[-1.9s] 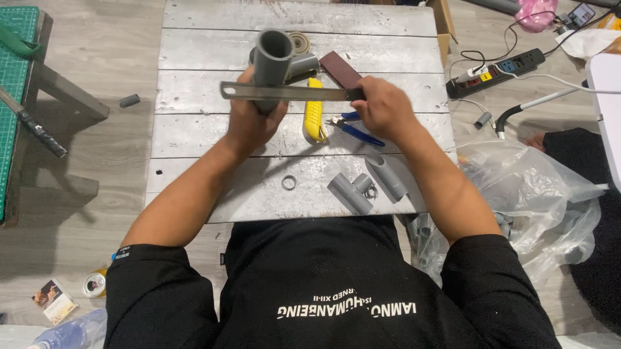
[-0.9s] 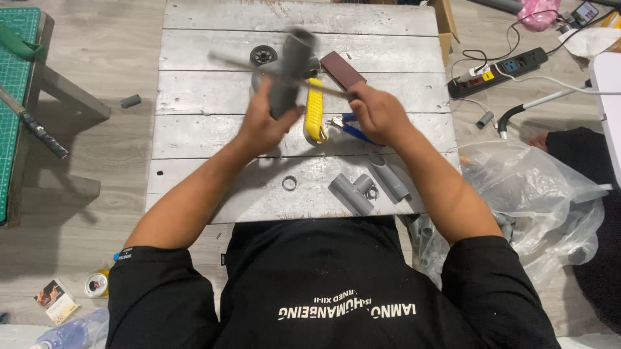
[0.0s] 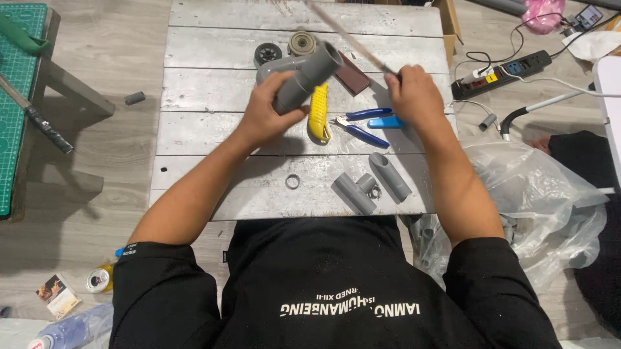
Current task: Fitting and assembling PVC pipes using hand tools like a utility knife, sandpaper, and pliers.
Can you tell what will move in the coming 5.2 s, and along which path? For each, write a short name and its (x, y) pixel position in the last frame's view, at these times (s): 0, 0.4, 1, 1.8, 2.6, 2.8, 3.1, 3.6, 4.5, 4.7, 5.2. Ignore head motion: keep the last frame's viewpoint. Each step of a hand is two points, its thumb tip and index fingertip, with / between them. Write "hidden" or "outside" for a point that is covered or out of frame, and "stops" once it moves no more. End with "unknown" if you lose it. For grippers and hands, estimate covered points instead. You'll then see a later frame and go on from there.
hand saw with black handle: (357, 45) (356, 66) (356, 66) (356, 66) (356, 66) (356, 66) (356, 66) (356, 66) (356, 66) (356, 66) (360, 71)
gray PVC reducer fitting: (319, 65) (344, 97) (349, 105) (358, 123) (414, 43) (396, 66) (352, 99) (350, 119) (346, 125) (346, 110) (337, 66)
gray PVC reducer fitting: (290, 94) (307, 111) (307, 115) (326, 127) (318, 113) (318, 87) (307, 76) (315, 121) (319, 129) (312, 113) (297, 92)
left hand: (308, 112)/(303, 73) (315, 129)/(313, 94) (317, 131)/(318, 101) (321, 140)/(327, 111) (322, 113)/(337, 106) (324, 93)/(325, 65) (309, 91)/(308, 66) (326, 134)/(319, 111) (335, 143)/(327, 111) (317, 120)/(321, 89) (312, 101)/(307, 78)
right hand: (389, 76)/(400, 82) (363, 101)/(357, 73) (350, 118)/(353, 92) (362, 106)/(351, 114) (411, 54)/(441, 24) (394, 69)/(408, 40) (342, 113)/(341, 75) (341, 132)/(340, 104) (341, 138)/(333, 109) (346, 125)/(346, 77) (383, 98)/(391, 91)

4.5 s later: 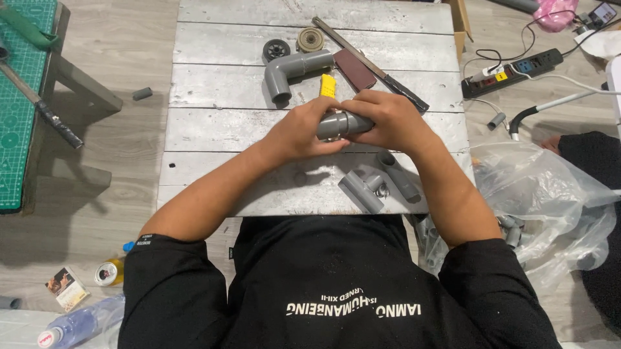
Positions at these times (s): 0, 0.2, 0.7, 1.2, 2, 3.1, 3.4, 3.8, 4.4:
hand saw with black handle: (370, 64) (370, 64) (371, 68) (400, 34) (296, 59) (300, 56) (306, 50) stops
gray PVC reducer fitting: (355, 123) (355, 108) (347, 63) (311, 45) (341, 77) (338, 72) stops
gray PVC reducer fitting: (327, 127) (321, 110) (306, 89) (307, 92) (318, 107) (315, 102) stops
left hand: (344, 141)/(336, 109) (325, 117)/(331, 86) (321, 99)/(316, 75) (312, 85)/(317, 75) (336, 122)/(330, 105) (335, 114)/(327, 107) stops
right hand: (349, 136)/(342, 107) (355, 123)/(356, 74) (392, 96)/(401, 89) (406, 57)/(404, 58) (368, 79)/(372, 105) (362, 83)/(368, 90) (363, 79)/(371, 99) (363, 78)/(373, 102) (359, 84)/(363, 98)

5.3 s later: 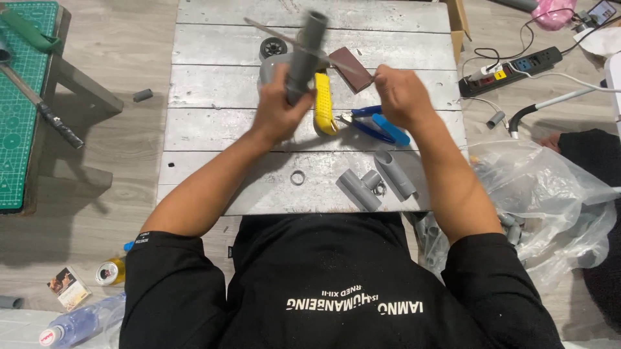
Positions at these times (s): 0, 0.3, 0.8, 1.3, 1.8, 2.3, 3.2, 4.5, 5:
hand saw with black handle: (315, 52) (329, 64) (331, 75) (312, 111) (330, 101) (344, 94) (316, 84) (300, 80) (376, 35)
gray PVC reducer fitting: (310, 41) (316, 49) (311, 51) (345, 83) (339, 77) (340, 72) (325, 64) (339, 73) (284, 32)
gray PVC reducer fitting: (296, 85) (294, 88) (296, 92) (318, 108) (313, 105) (314, 104) (309, 99) (314, 103) (283, 78)
left hand: (321, 96)/(308, 78) (324, 97)/(308, 80) (316, 99)/(311, 82) (328, 113)/(324, 87) (336, 116)/(326, 84) (335, 112)/(323, 81) (324, 106)/(313, 77) (329, 110)/(316, 87) (293, 75)/(289, 57)
right hand: (375, 75)/(376, 93) (391, 62)/(385, 100) (393, 66)/(380, 94) (385, 75)/(371, 98) (395, 71)/(382, 97) (404, 64)/(394, 85) (390, 73)/(380, 92) (379, 69)/(371, 106) (411, 46)/(398, 79)

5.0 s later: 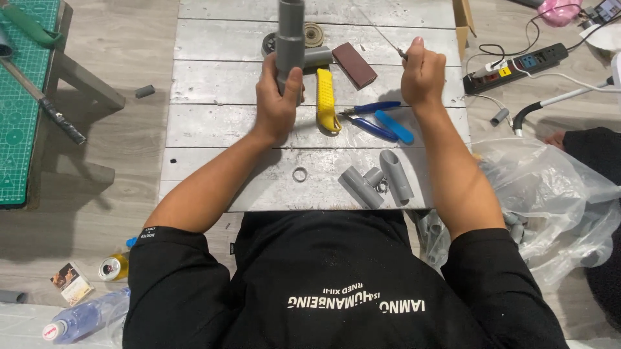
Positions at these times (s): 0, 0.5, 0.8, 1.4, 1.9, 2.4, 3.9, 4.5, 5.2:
hand saw with black handle: (380, 33) (323, 74) (334, 63) (341, 55) (334, 68) (338, 71) (322, 99) (330, 78) (325, 109)
gray PVC reducer fitting: (290, 29) (323, 49) (305, 41) (309, 46) (310, 48) (322, 55) (346, 78) (301, 51) (347, 85)
gray PVC reducer fitting: (288, 76) (304, 90) (295, 86) (298, 89) (299, 89) (306, 92) (320, 105) (290, 89) (321, 108)
left hand: (299, 72)/(294, 54) (319, 94)/(310, 64) (311, 87)/(307, 67) (316, 92)/(311, 70) (318, 95)/(309, 71) (321, 98)/(315, 75) (326, 110)/(325, 87) (307, 99)/(299, 67) (329, 109)/(327, 82)
right hand: (416, 44)/(402, 77) (398, 63)/(385, 84) (400, 57)/(386, 80) (404, 56)/(392, 82) (396, 62)/(385, 85) (387, 65)/(380, 93) (383, 71)/(371, 95) (389, 66)/(381, 91) (383, 75)/(372, 100)

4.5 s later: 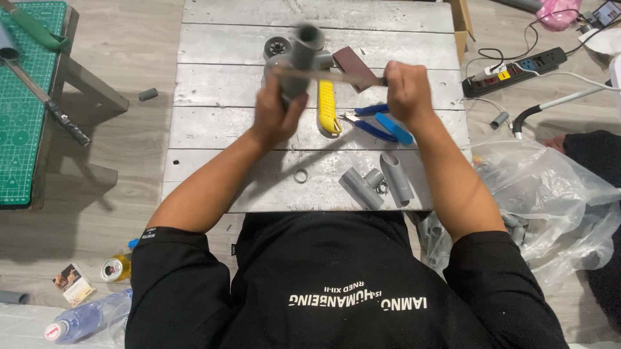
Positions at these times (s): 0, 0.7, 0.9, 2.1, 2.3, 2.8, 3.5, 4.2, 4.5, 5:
hand saw with black handle: (332, 77) (327, 107) (315, 98) (379, 49) (379, 49) (379, 49) (379, 49) (379, 49) (383, 53) (395, 29)
gray PVC reducer fitting: (304, 50) (349, 84) (351, 79) (343, 69) (345, 71) (343, 73) (344, 72) (342, 71) (343, 72) (340, 66)
gray PVC reducer fitting: (292, 88) (324, 106) (322, 96) (311, 92) stops
folded maroon sandpaper: (354, 68) (354, 68) (354, 68) (366, 75) (369, 47) (361, 50) (363, 50) (373, 45) (365, 72) (365, 72)
left hand: (309, 98)/(301, 66) (331, 108)/(329, 81) (330, 105)/(328, 75) (324, 97)/(315, 66) (324, 100)/(318, 68) (328, 102)/(318, 75) (329, 102)/(319, 74) (330, 99)/(317, 73) stops
right hand: (391, 65)/(383, 90) (385, 74)/(375, 99) (385, 74)/(383, 99) (363, 87)/(370, 71) (377, 71)/(378, 52) (374, 83)/(368, 52) (371, 79)/(367, 55) (376, 69)/(377, 48) (386, 73)/(398, 50) (414, 58)/(412, 64)

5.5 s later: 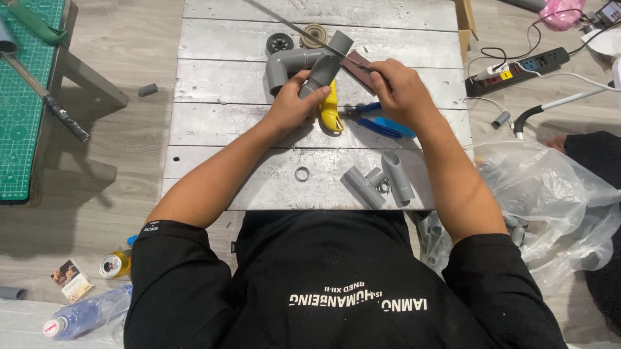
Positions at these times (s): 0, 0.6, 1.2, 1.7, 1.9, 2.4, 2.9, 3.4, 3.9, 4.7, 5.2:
hand saw with black handle: (310, 37) (326, 47) (325, 48) (334, 49) stops
gray PVC reducer fitting: (332, 55) (322, 47) (321, 49) (323, 52) (325, 53) (326, 52) stops
left hand: (326, 90)/(322, 79) (313, 73)/(317, 75) (317, 79)/(316, 77) (321, 76)/(318, 83) stops
right hand: (375, 75)/(370, 68) (386, 64)/(381, 84) (384, 71)/(381, 91) (388, 71)/(386, 99) (386, 69)/(385, 98) (384, 67)/(383, 97) (384, 67)/(383, 97) (384, 69)/(384, 99) (387, 67)/(385, 101) (385, 68)/(381, 101) (385, 69)/(379, 100)

